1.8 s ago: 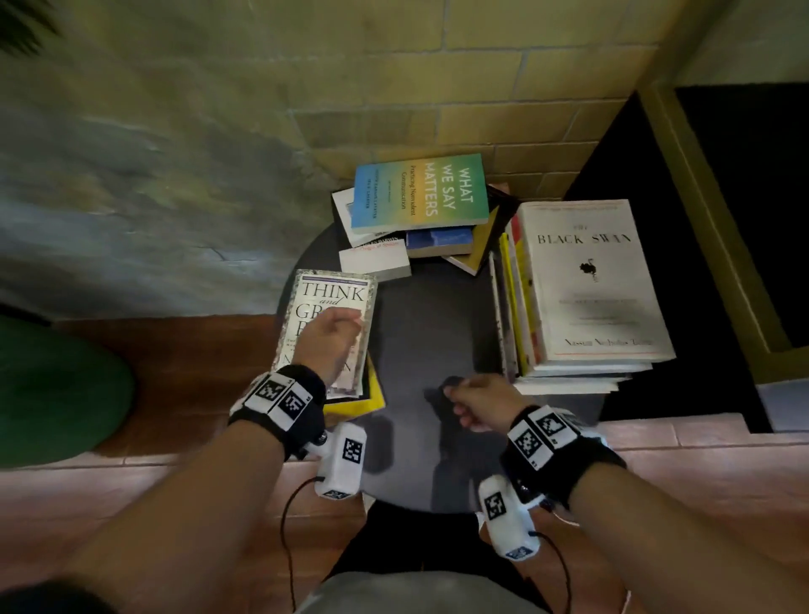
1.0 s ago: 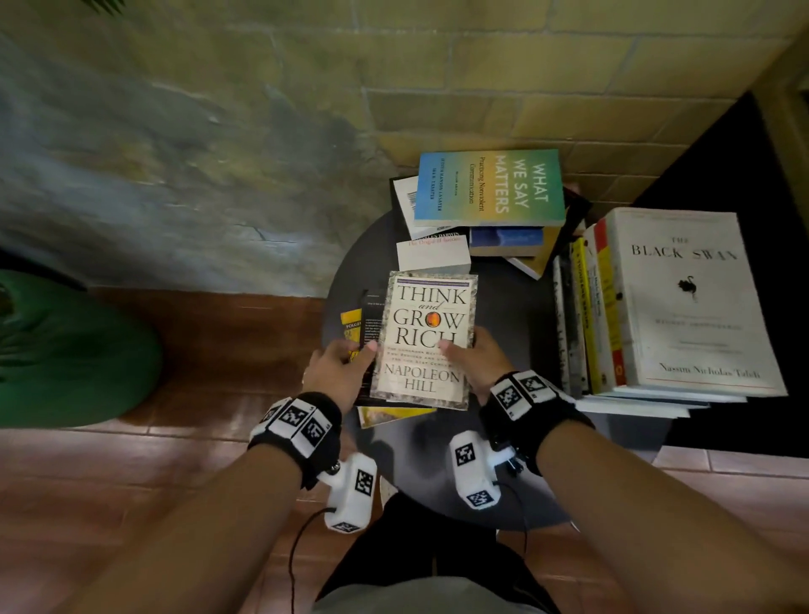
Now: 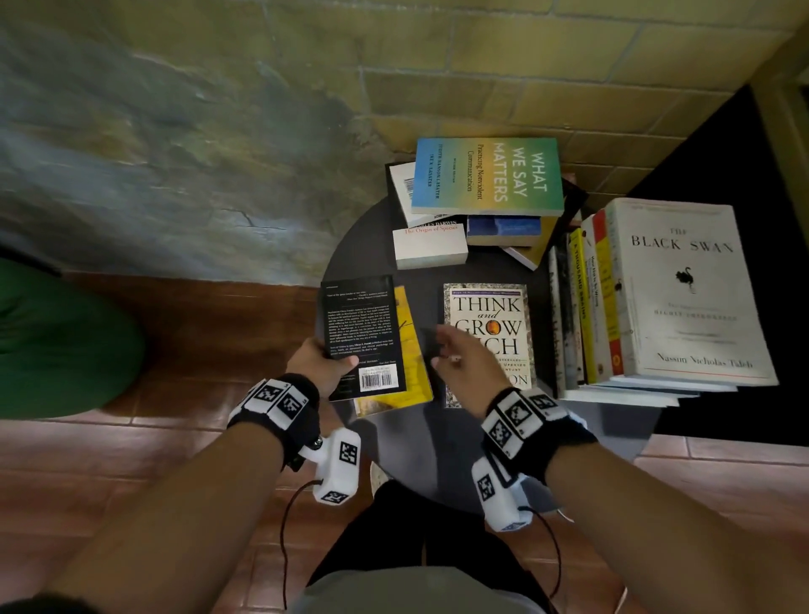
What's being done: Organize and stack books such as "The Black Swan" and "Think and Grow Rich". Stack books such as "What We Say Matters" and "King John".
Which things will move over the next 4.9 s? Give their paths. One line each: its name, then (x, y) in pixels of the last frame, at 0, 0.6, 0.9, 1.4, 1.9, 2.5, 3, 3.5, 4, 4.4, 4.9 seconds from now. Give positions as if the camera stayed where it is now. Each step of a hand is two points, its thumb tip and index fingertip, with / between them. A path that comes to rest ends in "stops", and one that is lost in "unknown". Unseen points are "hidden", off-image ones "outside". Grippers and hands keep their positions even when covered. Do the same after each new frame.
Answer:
black Man's Search for Meaning book: (362, 337) (346, 329) (353, 310) (380, 295) (405, 330) (413, 332) (462, 319) (496, 347) (484, 345) (487, 346) (491, 359)
yellow Tempest paperback: (407, 354) (389, 357) (403, 339) (495, 334) (500, 351) (516, 380) (516, 380) hidden hidden hidden hidden
left hand: (358, 358)/(340, 353) (344, 350)/(332, 345) (349, 336)/(347, 327) (373, 321)/(367, 302) (355, 331)/(388, 321) (366, 338)/(369, 296) (443, 329)/(443, 323) (480, 376)/(470, 333) (469, 364)/(463, 332) (448, 323)/(432, 303) (432, 220)/(419, 183)
right hand: (437, 360)/(432, 331) (380, 360)/(386, 357) (407, 328)/(411, 322) (522, 323)/(521, 303) (506, 331)/(519, 303) (459, 326)/(462, 293) (490, 329)/(502, 293) (531, 359)/(538, 320) (496, 363)/(514, 319) (496, 319)/(525, 281) (511, 201)/(548, 188)

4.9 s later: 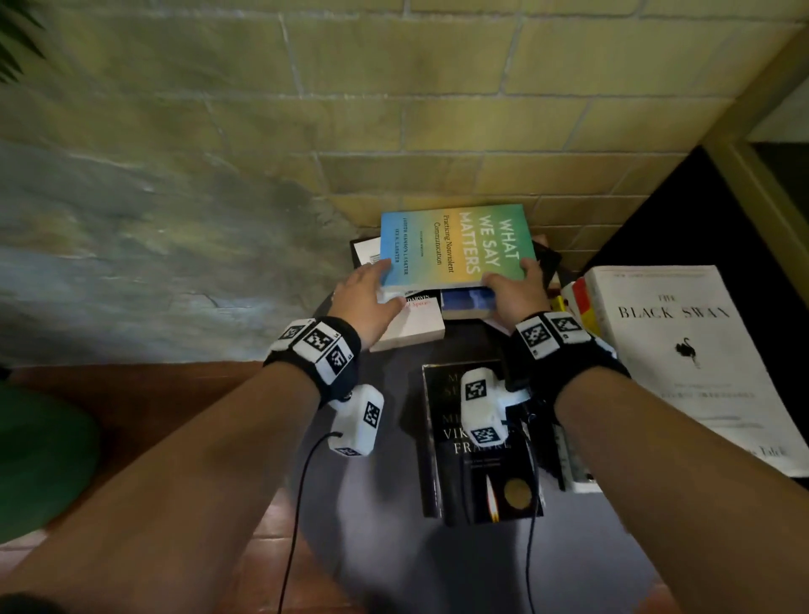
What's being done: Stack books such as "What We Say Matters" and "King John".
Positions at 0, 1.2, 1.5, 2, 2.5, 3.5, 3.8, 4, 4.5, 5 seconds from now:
black Man's Search for Meaning book: (483, 449) (483, 449) (483, 449) (461, 470) (495, 483) (513, 472) stops
green-blue What We Say Matters book: (456, 247) (359, 379) (331, 440) (352, 466) (368, 458) stops
white Think & Grow Rich paperback: (369, 252) (369, 252) (369, 252) (369, 252) (369, 252) (427, 257) (431, 239) (398, 211) (402, 272) (409, 317)
blue King John paperback: (466, 300) (466, 300) (466, 300) (466, 300) (466, 300) (483, 278) (477, 267) (467, 267) (472, 285) (460, 317)
left hand: (401, 297)/(385, 260) (317, 342)/(318, 346) (280, 401)/(283, 408) (357, 453)/(296, 389) (381, 453)/(328, 386) (414, 309)/(390, 258) (391, 272)/(386, 242) (374, 256)/(366, 242) (354, 305)/(351, 308) (391, 362)/(375, 324)
right hand: (483, 272)/(520, 255) (392, 381)/(402, 320) (396, 387)/(395, 357) (409, 438)/(408, 382) (444, 443)/(445, 385) (470, 293)/(493, 292) (487, 288)/(538, 280) (480, 284)/(532, 270) (460, 331)/(504, 269) (440, 365)/(445, 332)

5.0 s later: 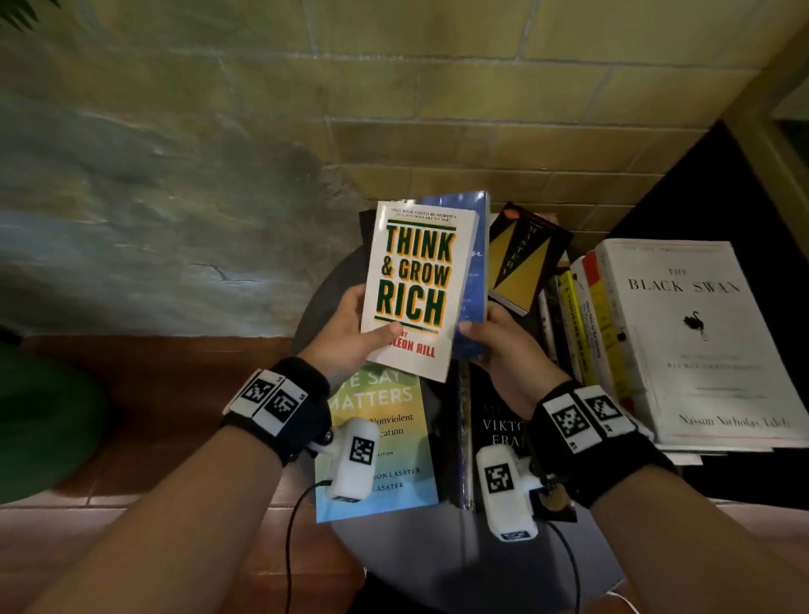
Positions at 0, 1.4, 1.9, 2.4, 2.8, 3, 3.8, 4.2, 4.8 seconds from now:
white Think & Grow Rich paperback: (417, 286) (394, 305) (433, 270) (473, 233) hidden hidden hidden hidden hidden
blue King John paperback: (473, 268) (330, 283) (356, 294) (465, 338) (536, 446) (526, 443) (498, 395) (499, 386) (499, 386)
left hand: (398, 330)/(383, 292) (343, 317)/(337, 300) (315, 291)/(334, 289) (416, 331)/(430, 322) (505, 419)/(483, 453) (503, 419)/(485, 416) (485, 376)/(475, 368) (489, 363)/(471, 358) (486, 374)/(473, 361)
right hand: (448, 332)/(453, 302) (400, 331)/(408, 304) (436, 278)/(428, 264) (469, 339)/(490, 291) (538, 439)/(543, 398) (531, 446)/(541, 396) (504, 390)/(504, 365) (505, 372)/(513, 371) (509, 380)/(507, 359)

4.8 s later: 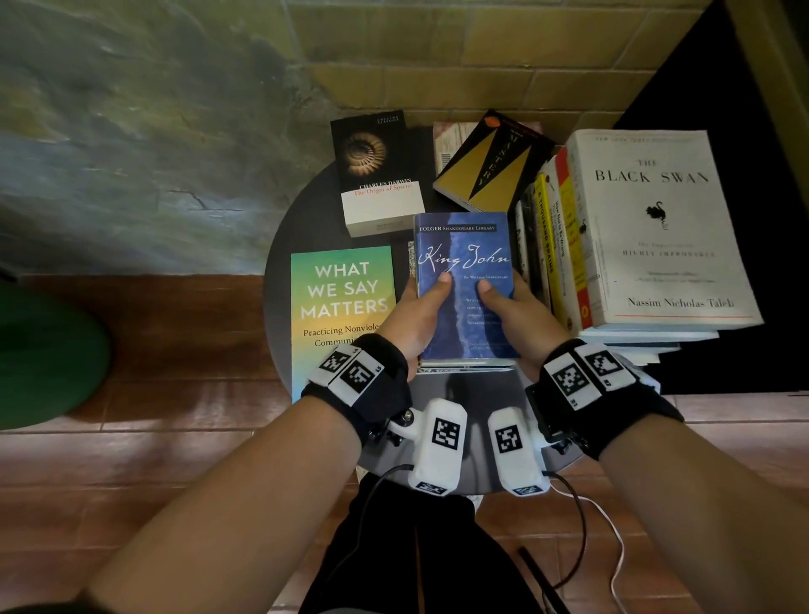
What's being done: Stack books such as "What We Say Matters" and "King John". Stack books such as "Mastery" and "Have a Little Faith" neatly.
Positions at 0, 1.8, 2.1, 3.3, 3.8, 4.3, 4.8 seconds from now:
blue King John paperback: (465, 287) (472, 302) stops
black and gold Mastery book: (493, 165) (484, 160) (430, 143) (361, 168) stops
cream Have a Little Faith book: (449, 141) (449, 141) (492, 161) hidden (463, 163) stops
left hand: (452, 276)/(445, 270) (463, 163)/(449, 179) (391, 150)/(390, 141) (332, 193)/(326, 196) stops
right hand: (476, 282)/(478, 266) (467, 146)/(478, 157) (469, 126)/(479, 134) unknown

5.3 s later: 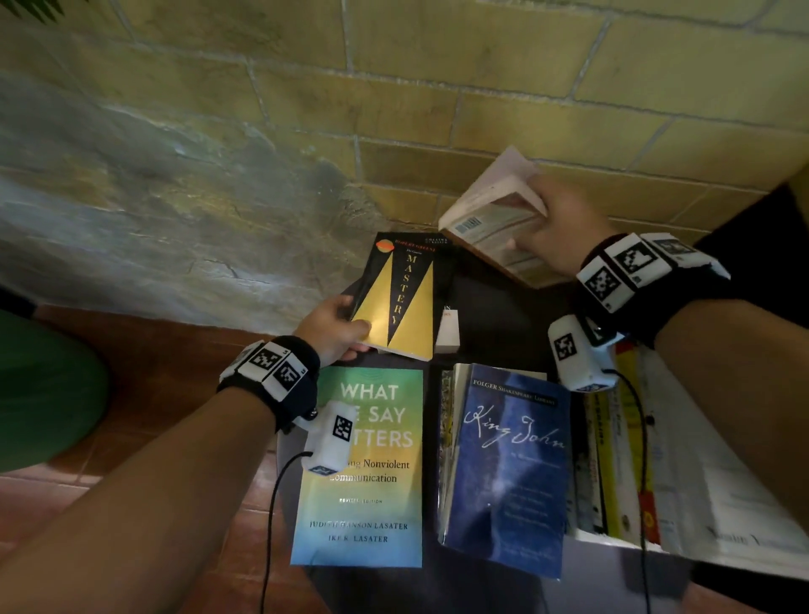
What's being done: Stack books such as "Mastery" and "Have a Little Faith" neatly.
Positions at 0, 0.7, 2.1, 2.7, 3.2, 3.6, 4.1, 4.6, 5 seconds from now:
black and gold Mastery book: (401, 296) (374, 273) (425, 239) (507, 255) (580, 426) hidden hidden hidden hidden
cream Have a Little Faith book: (506, 222) (414, 290) (435, 276) (442, 249) (495, 399) (493, 443) (505, 432) (509, 431) (529, 514)
Origin of Species book with fossil cover: (447, 327) (447, 327) (447, 327) (447, 327) (447, 327) (447, 327) (447, 327) (447, 327) (421, 284)
left hand: (369, 324)/(358, 302) (394, 314)/(385, 320) (404, 304)/(385, 268) (424, 263)/(410, 250) (497, 428)/(496, 405) (502, 477)/(490, 445) (542, 497)/(492, 434) (482, 459)/(439, 410) (384, 361)/(389, 363)
right hand: (511, 237)/(506, 199) (444, 327)/(437, 312) (433, 304)/(448, 252) (464, 257)/(483, 226) (530, 407)/(533, 389) (528, 480)/(545, 455) (518, 470)/(544, 437) (525, 449)/(594, 379) (413, 334)/(457, 288)

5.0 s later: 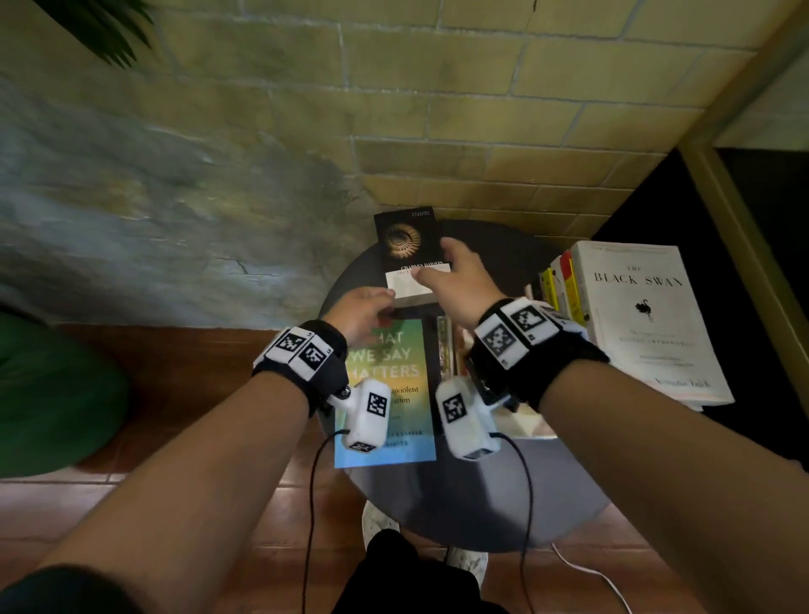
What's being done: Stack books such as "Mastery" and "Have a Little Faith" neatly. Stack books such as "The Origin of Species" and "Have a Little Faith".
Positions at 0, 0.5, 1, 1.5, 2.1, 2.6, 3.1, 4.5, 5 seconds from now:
black and gold Mastery book: hidden hidden hidden hidden hidden hidden hidden (498, 426) (478, 417)
cream Have a Little Faith book: (523, 418) (523, 418) (523, 418) (523, 418) (523, 418) (523, 418) (523, 418) (504, 351) (486, 337)
Origin of Species book with fossil cover: (412, 253) (407, 250) (395, 250) (379, 250) (354, 327) (378, 386) (380, 356) (379, 346) (379, 346)
left hand: (393, 301)/(397, 299) (377, 276)/(373, 276) (383, 268)/(376, 283) (366, 282)/(350, 271) (350, 326)/(346, 340) (363, 397)/(337, 392) (366, 371)/(340, 362) (414, 387)/(419, 387) (456, 358)/(478, 366)
right hand: (414, 270)/(442, 239) (408, 276)/(436, 266) (390, 281)/(433, 263) (378, 253)/(415, 250) (363, 343)/(385, 317) (382, 420)/(408, 373) (393, 404)/(411, 349) (521, 324)/(539, 298) (499, 347)/(486, 370)

